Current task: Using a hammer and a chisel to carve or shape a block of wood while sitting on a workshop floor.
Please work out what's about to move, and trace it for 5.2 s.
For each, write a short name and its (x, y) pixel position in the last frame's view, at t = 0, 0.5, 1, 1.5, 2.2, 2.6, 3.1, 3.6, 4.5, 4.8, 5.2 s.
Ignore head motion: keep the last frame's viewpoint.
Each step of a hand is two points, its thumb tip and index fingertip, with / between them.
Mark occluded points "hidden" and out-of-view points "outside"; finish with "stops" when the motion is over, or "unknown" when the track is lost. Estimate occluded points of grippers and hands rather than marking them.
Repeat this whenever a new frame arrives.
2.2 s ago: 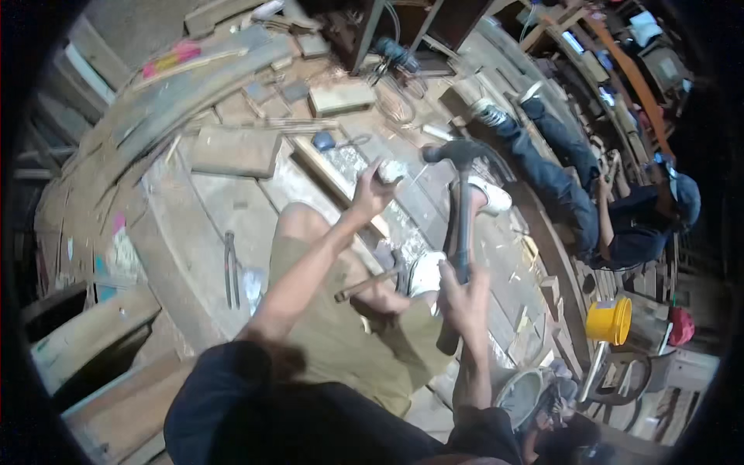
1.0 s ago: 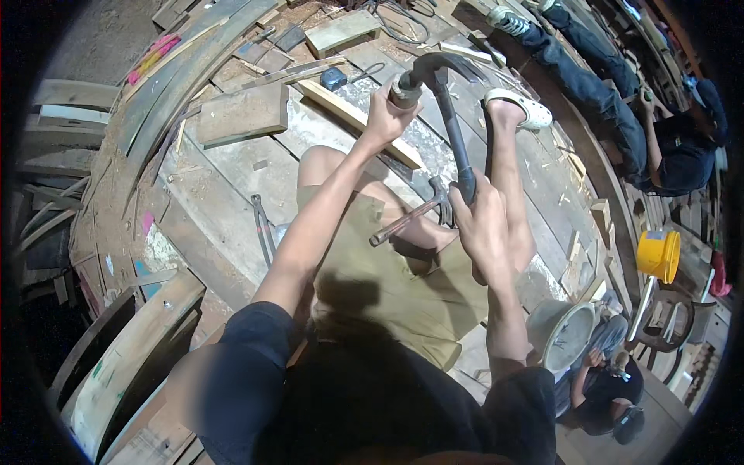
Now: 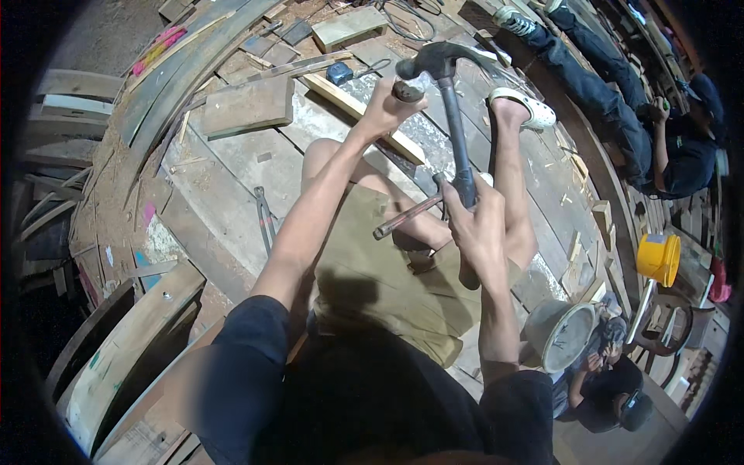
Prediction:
claw hammer with black grip: (457, 137) (453, 138) (541, 124) (460, 181) (504, 193) (485, 197) (468, 191) (435, 155) (417, 137) (409, 128) (415, 147)
wooden-handled chisel: (406, 95) (403, 94) (405, 93) (391, 109) (346, 56) (254, 23) (218, 64) (220, 60) (221, 56) (221, 56) (221, 65)
long pale wood piece: (360, 117) (360, 117) (360, 117) (360, 117) (351, 115) (285, 76) (233, 102) stops
left hand: (429, 101)/(420, 95) (427, 103)/(418, 83) (424, 102)/(414, 83) (384, 112)/(400, 104) (368, 49)/(369, 72) (278, 10)/(287, 31) (230, 51)/(232, 65) (237, 55)/(240, 69) stops
right hand: (450, 185)/(456, 185) (453, 192)/(462, 183) (491, 178)/(494, 178) (436, 215)/(439, 228) (477, 230)/(486, 242) (464, 228)/(469, 238) (451, 221)/(452, 227) (428, 166)/(435, 178) (413, 148)/(429, 150) (400, 136)/(417, 119) (303, 134)/(312, 116)

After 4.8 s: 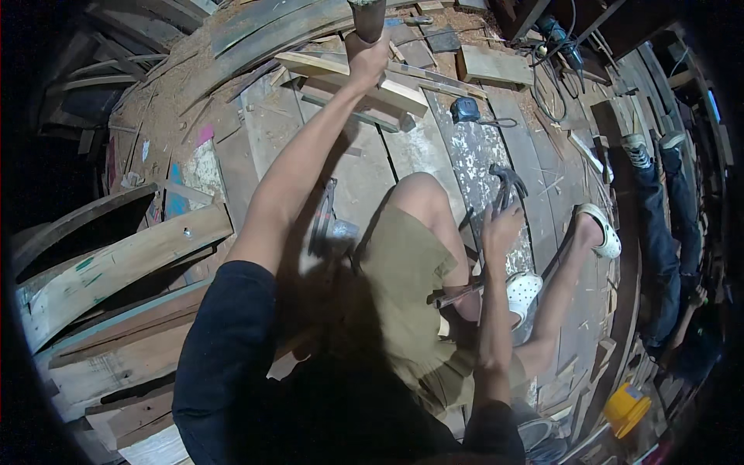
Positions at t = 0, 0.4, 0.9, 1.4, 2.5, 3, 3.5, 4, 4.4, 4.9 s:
claw hammer with black grip: (503, 203) (499, 226) stops
wooden-handled chisel: (369, 29) (361, 37) (357, 33) (359, 27) (334, 43) (341, 55) (361, 25) (362, 21) hidden hidden
long pale wood piece: (351, 81) (351, 81) (361, 81) (362, 78) (348, 82) (314, 67) (397, 104) stops
wide gray-brown wooden block: (355, 107) (355, 107) (366, 102) (369, 103) (369, 106) hidden hidden hidden (393, 122) (393, 122)
left hand: (389, 32)/(385, 51) (383, 32)/(377, 51) (379, 32)/(372, 46) (381, 25)/(375, 37) (354, 37)/(355, 53) (363, 51)/(361, 70) (415, 135)/(406, 144) (409, 171)/(399, 176) (419, 174)/(410, 178) (418, 180)/(409, 182)
right hand: (492, 207)/(515, 201) (404, 151)/(420, 136) (372, 118)/(395, 114) (364, 131)/(396, 123) (387, 143)/(405, 128) (346, 75)/(385, 36) (319, 31)/(319, 22) (309, 30)/(311, 15) (309, 28)/(318, 1) (318, 17)/outside

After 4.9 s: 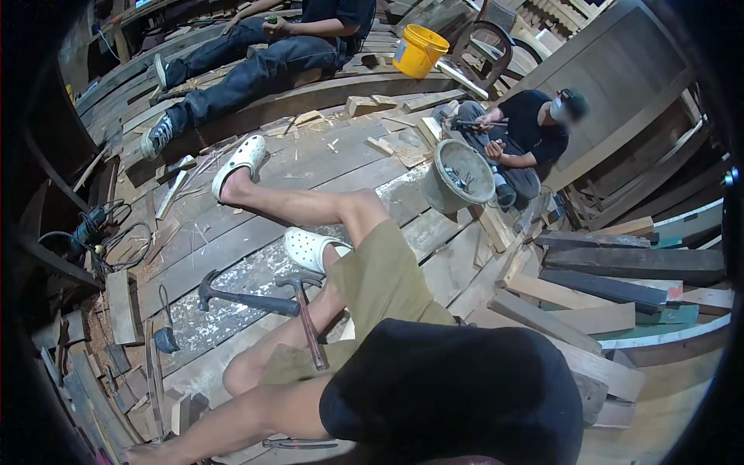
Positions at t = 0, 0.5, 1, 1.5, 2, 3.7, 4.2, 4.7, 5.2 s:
wooden-handled chisel: hidden hidden (138, 437) (133, 391) (136, 395) (146, 339) (132, 330) (148, 324) (149, 340)
long pale wood piece: (180, 418) (180, 414) (191, 413) (212, 401) (208, 401) (185, 372) (180, 374) (201, 363) (204, 374)
wide gray-brown wooden block: (198, 410) (198, 410) (213, 420) (228, 428) (227, 420) (200, 366) (204, 368) (219, 372) (224, 395)
left hand: (238, 373)/(243, 377) (237, 372)/(241, 375) (231, 378)/(233, 380) (222, 392)/(224, 394) (217, 417)/(219, 418) (187, 408)/(186, 406) (179, 400)/(177, 399) (222, 407)/(215, 407) (238, 403)/(233, 403)

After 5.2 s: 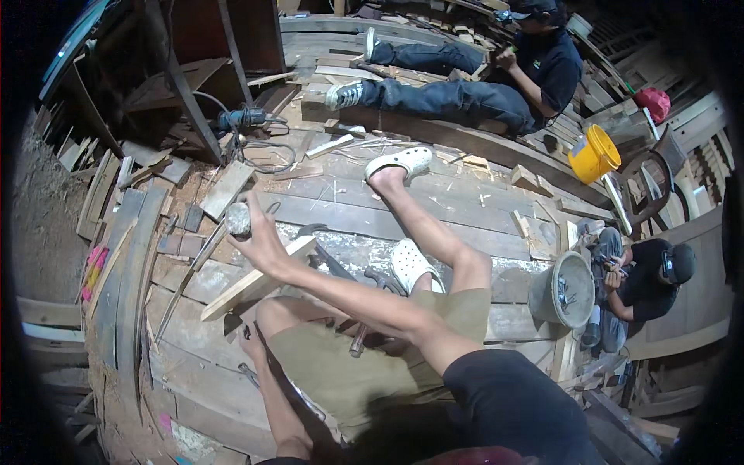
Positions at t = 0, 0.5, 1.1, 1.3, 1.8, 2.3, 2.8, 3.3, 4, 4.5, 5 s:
wooden-handled chisel: (241, 224) (253, 245) (245, 238) (254, 247) (262, 255) (255, 242) (257, 252) (254, 250) (252, 246) stops
left hand: (253, 325)/(250, 322) (247, 301)/(228, 292) (258, 221)/(245, 218) (267, 229)/(251, 226) (275, 237)/(257, 230) (272, 224)/(252, 221) (275, 232)/(254, 229) (271, 230)/(253, 229) (269, 226)/(248, 224) stops
right hand: (232, 231)/(242, 199) (258, 257)/(253, 237) (293, 278)/(291, 250) (341, 294)/(343, 267) (370, 303)/(375, 290) stops

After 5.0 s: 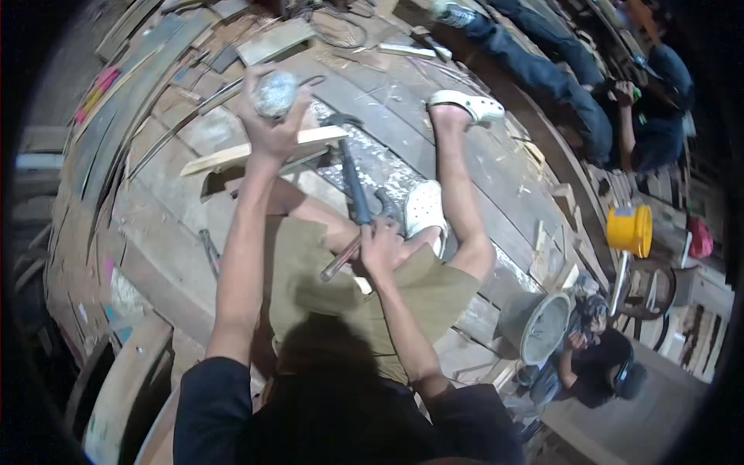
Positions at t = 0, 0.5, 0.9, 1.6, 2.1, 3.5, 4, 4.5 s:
wooden-handled chisel: (276, 100) (271, 106) (270, 106) (271, 111) stops
left hand: (309, 88)/(284, 73) (300, 93)/(284, 87) (298, 91)/(282, 88) (303, 97)/(281, 94) (302, 100)/(281, 98) (295, 98)/(279, 95) (301, 102)/(279, 96) (301, 104)/(278, 95)

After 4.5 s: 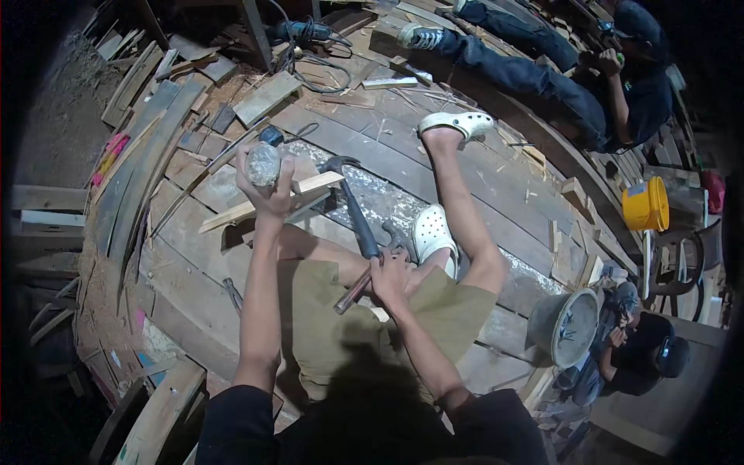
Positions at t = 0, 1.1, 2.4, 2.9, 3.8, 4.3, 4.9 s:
claw hammer with reddish handle: (362, 282) (401, 270) (288, 228) (396, 208) (375, 186) stops
wooden-handled chisel: (265, 171) (266, 150) (275, 142) (279, 137) (272, 141) (272, 142) (278, 139)
left hand: (289, 158)/(269, 153) (288, 135)/(271, 135) (300, 136)/(284, 124) (305, 136)/(278, 116) (293, 134)/(283, 132) (298, 138)/(284, 132) (303, 136)/(283, 119)
right hand: (374, 260)/(384, 252) (396, 252)/(403, 241) (365, 234)/(369, 248) (402, 214)/(412, 225) (383, 202)/(393, 195) (354, 200)/(366, 207) (358, 225)/(366, 231)

